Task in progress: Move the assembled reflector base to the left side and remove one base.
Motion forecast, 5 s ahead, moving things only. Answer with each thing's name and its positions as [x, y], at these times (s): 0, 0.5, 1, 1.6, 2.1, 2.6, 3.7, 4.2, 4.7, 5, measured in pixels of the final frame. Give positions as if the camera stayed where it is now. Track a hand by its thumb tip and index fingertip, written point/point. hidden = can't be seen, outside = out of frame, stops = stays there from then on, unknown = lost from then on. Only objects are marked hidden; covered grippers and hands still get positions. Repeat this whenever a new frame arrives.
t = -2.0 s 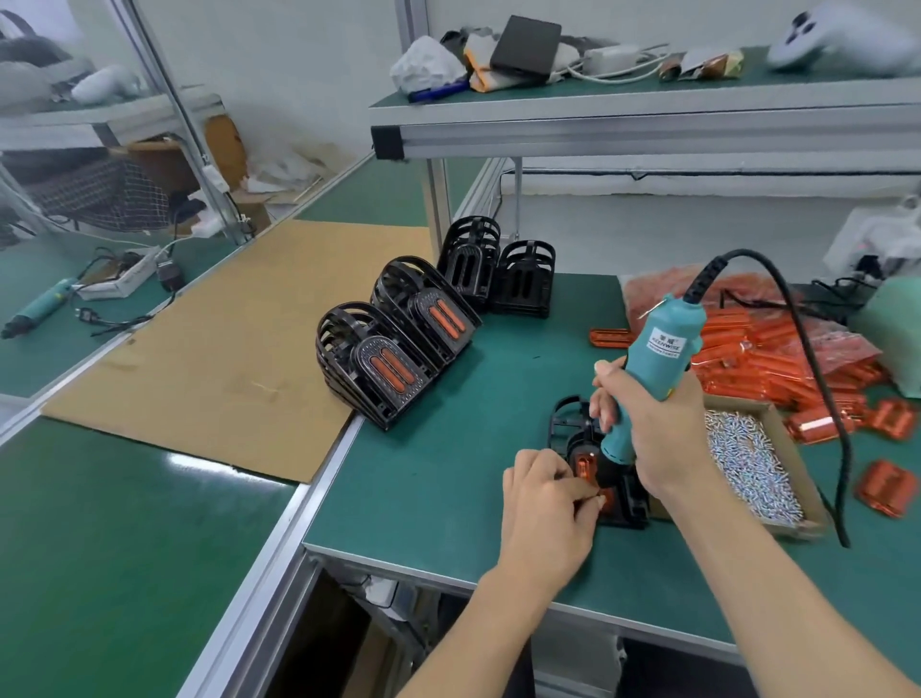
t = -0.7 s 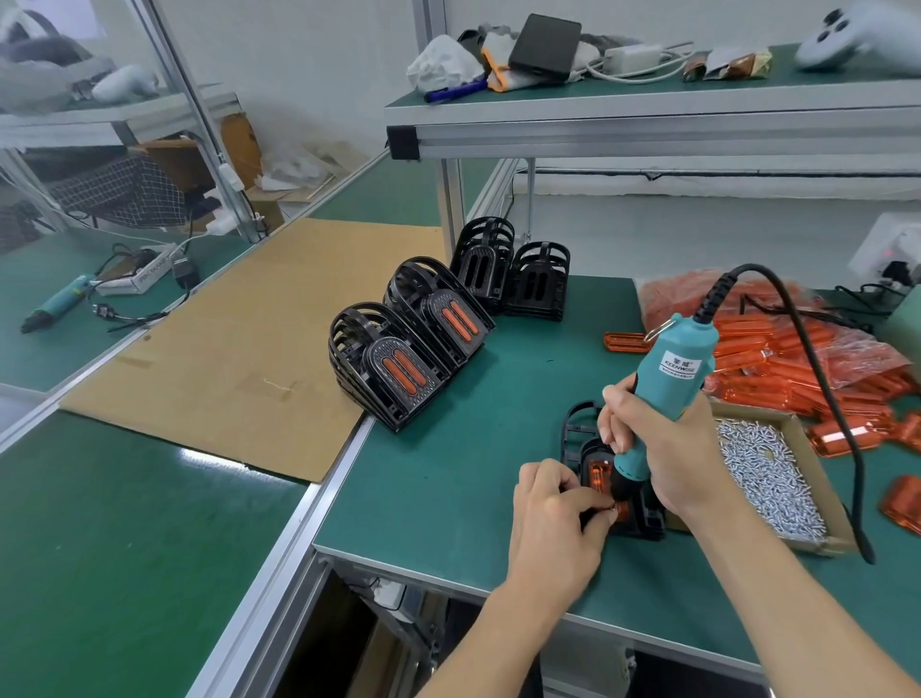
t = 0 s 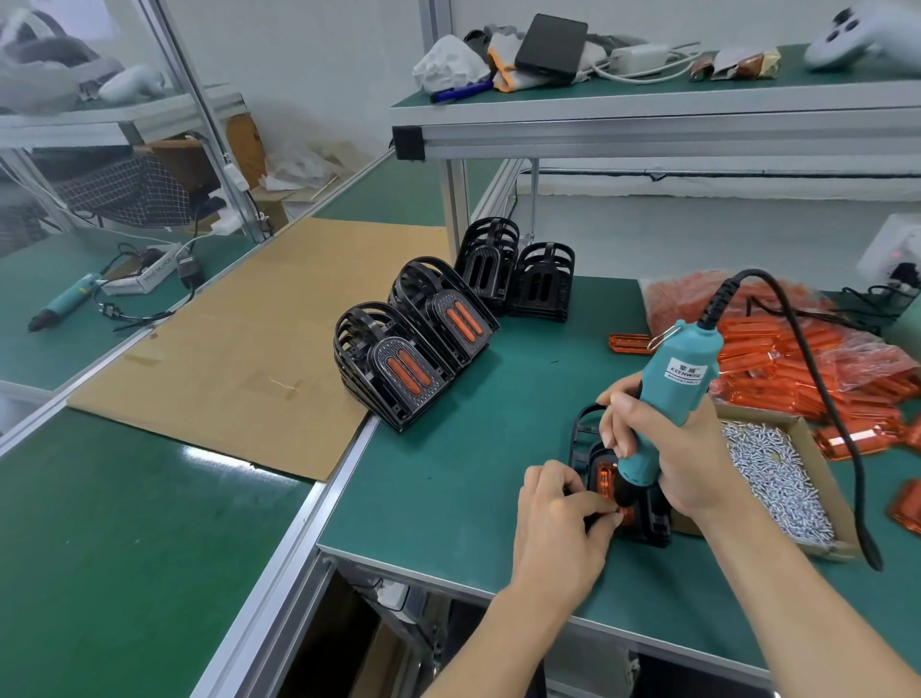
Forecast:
teal electric screwdriver: [668, 399] hidden hidden [848, 587] [844, 587] hidden hidden hidden hidden [773, 461]
assembled black base with reflector: [619, 478] hidden hidden [613, 463] [595, 469] hidden hidden hidden hidden [409, 500]

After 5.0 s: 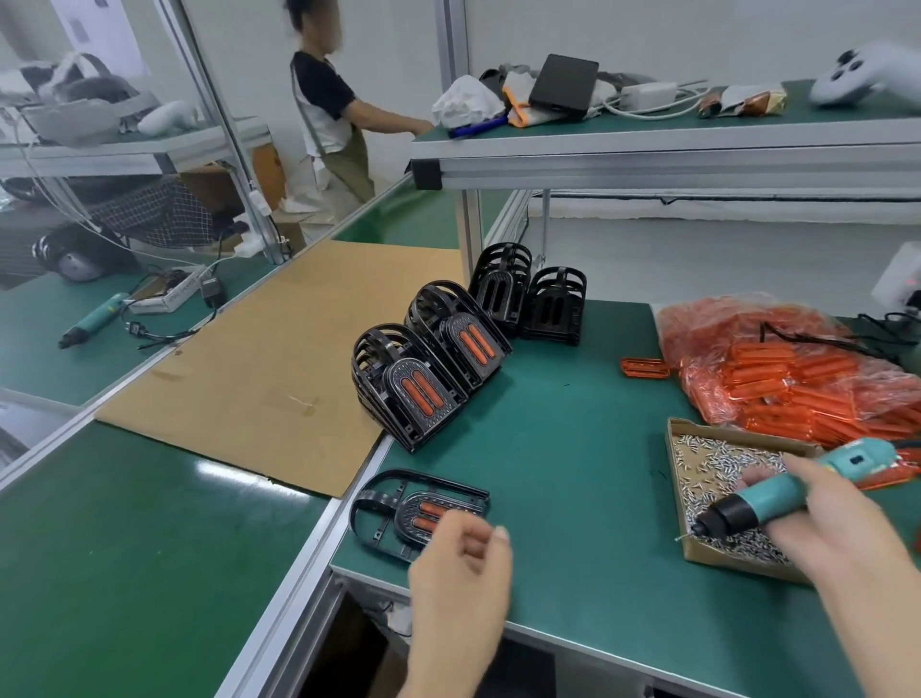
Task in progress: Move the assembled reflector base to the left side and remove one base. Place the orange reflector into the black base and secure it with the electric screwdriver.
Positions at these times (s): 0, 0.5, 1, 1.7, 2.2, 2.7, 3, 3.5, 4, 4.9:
teal electric screwdriver: [792, 491] [763, 479] stops
stacks of assembled reflector bases: [430, 364] [430, 364] [430, 364] [430, 364] [428, 363] [435, 366] [448, 368] [455, 374] stops
left hand: [501, 531]/[497, 543] [681, 547]/[675, 538] [436, 391]/[443, 392] [374, 281]/[397, 315] [392, 294]/[414, 325] [390, 297]/[420, 323] [400, 302]/[432, 322] [406, 312]/[439, 331] [375, 315]/[411, 348] [466, 578]/[413, 501]
right hand: [770, 455]/[780, 457] [722, 462]/[783, 472] [728, 468]/[804, 466] [481, 374]/[497, 383] [473, 365]/[493, 375] [483, 361]/[496, 373] [499, 354]/[501, 365] [514, 358]/[502, 371] [536, 374]/[522, 382] [729, 447]/[785, 492]

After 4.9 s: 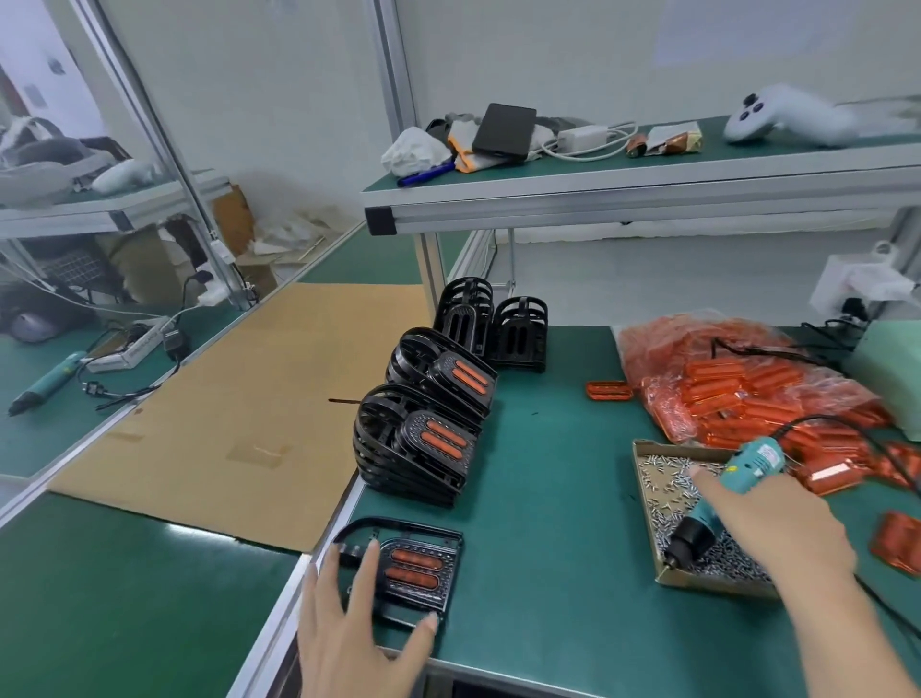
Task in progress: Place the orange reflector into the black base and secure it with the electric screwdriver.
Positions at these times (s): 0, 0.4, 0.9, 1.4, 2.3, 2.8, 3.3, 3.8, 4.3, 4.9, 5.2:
teal electric screwdriver: [727, 496] [736, 495] [850, 544] hidden hidden [797, 521] [800, 526] [803, 531] [804, 528] [810, 525] [813, 518]
black plastic base: hidden [467, 311] [467, 311] hidden hidden [568, 414] [591, 549] stops
left hand: [440, 629]/[384, 551] [460, 610]/[385, 520] [480, 534]/[465, 491] unknown
right hand: [690, 466]/[748, 505] [707, 478]/[732, 509] [848, 483]/[857, 468] unknown

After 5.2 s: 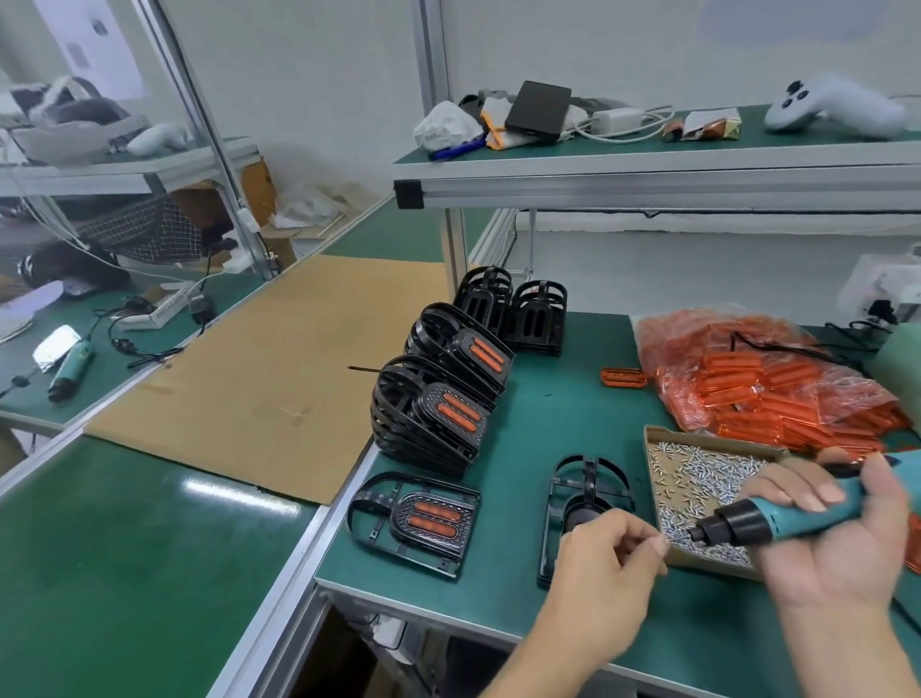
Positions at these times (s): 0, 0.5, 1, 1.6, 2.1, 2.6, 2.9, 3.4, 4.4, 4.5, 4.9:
teal electric screwdriver: [820, 504] [822, 502] [815, 501] [840, 503] [844, 519] stops
orange reflector: [623, 377] [623, 377] [623, 377] [623, 377] [623, 377] [623, 388] [581, 422] [601, 541] [591, 546] [592, 543] [599, 549]
small silver screw: [671, 537] [672, 550] [659, 553] [681, 540] hidden hidden hidden hidden hidden hidden hidden
left hand: [662, 537]/[670, 552] [661, 539]/[667, 565] [645, 538]/[664, 574] [669, 528]/[674, 562] [612, 392]/[610, 380] [613, 394]/[612, 380] [592, 432]/[587, 417] [618, 564]/[605, 537] [600, 578]/[603, 568] [605, 569]/[600, 565] [594, 507]/[582, 515]
right hand: [844, 448]/[827, 463] [846, 451]/[825, 466] [836, 449]/[814, 464] [857, 456]/[838, 472] [869, 472]/[849, 482] [867, 475]/[844, 484] [863, 476]/[841, 484] stops

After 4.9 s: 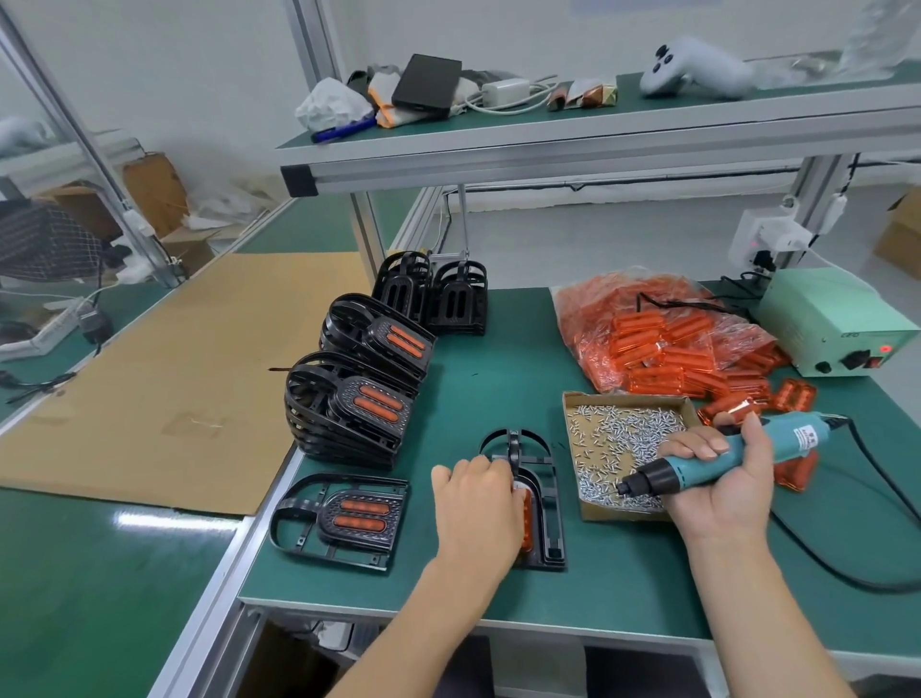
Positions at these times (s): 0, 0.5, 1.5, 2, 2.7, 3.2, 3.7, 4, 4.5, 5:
teal electric screwdriver: [727, 455] [726, 455] [727, 454] [726, 455] [726, 455] [724, 454] [723, 453] [678, 430] [620, 386] [592, 386]
orange reflector: [524, 518] [532, 496] [520, 510] [522, 522] [520, 518] [518, 523] [523, 528] stops
small silver screw: hidden hidden hidden hidden hidden hidden hidden [545, 500] [517, 484] hidden
left hand: [516, 478]/[507, 488] [509, 472]/[495, 489] [524, 529]/[510, 553] [534, 544]/[531, 511] [525, 540]/[526, 499] [530, 546]/[525, 492] [530, 552]/[530, 499] [529, 545]/[525, 505] [522, 534]/[527, 508] [526, 494]/[522, 491]
right hand: [738, 411]/[722, 423] [737, 412]/[721, 422] [737, 410]/[720, 423] [737, 410]/[720, 423] [736, 411]/[719, 422] [735, 411]/[718, 423] [732, 409]/[715, 421] [679, 385]/[664, 399] [582, 359]/[582, 377] [549, 369]/[552, 384]

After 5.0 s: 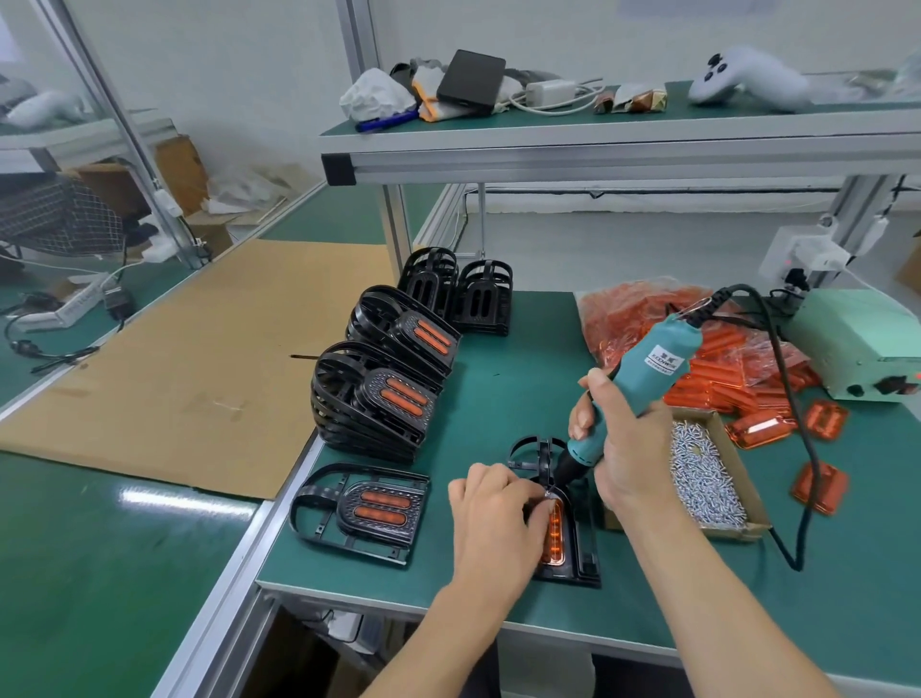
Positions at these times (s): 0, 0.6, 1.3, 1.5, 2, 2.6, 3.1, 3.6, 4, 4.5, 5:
teal electric screwdriver: [630, 393] [585, 399] [639, 396] [673, 394] [688, 407] [705, 407] [709, 413] [706, 416] [701, 424] [708, 429] [770, 432]
left hand: [550, 497]/[546, 494] [549, 499]/[546, 500] [528, 501]/[528, 496] [533, 522]/[530, 513] [540, 502]/[544, 506] [548, 486]/[549, 500] [541, 505]/[542, 484] [509, 468]/[520, 491] [531, 479]/[531, 488] [578, 482]/[578, 493] [617, 464]/[620, 478]
right hand: [588, 373]/[587, 389] [535, 391]/[544, 411] [587, 377]/[590, 392] [620, 370]/[626, 385] [639, 381]/[640, 399] [658, 380]/[652, 399] [660, 383]/[663, 402] [689, 370]/[679, 389] [706, 374]/[690, 389] [718, 377]/[703, 392] [787, 381]/[769, 398]

